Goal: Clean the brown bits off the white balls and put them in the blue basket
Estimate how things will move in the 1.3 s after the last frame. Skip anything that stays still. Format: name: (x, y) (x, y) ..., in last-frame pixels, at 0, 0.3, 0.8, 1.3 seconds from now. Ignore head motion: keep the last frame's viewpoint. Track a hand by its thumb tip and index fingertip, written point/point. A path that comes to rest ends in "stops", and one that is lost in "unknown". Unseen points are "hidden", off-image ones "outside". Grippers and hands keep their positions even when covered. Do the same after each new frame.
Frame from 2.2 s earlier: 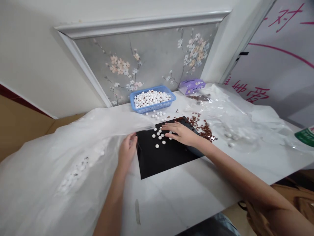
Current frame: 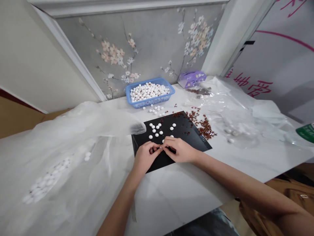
single white ball: hidden hidden (161, 147) (154, 138)
left hand: (162, 148)/(161, 149) (162, 148)/(161, 149) (162, 148)/(161, 148) (154, 140)/(155, 141)
right hand: (166, 149)/(163, 150) (169, 150)/(163, 152) (173, 139)/(166, 137) (157, 140)/(156, 139)

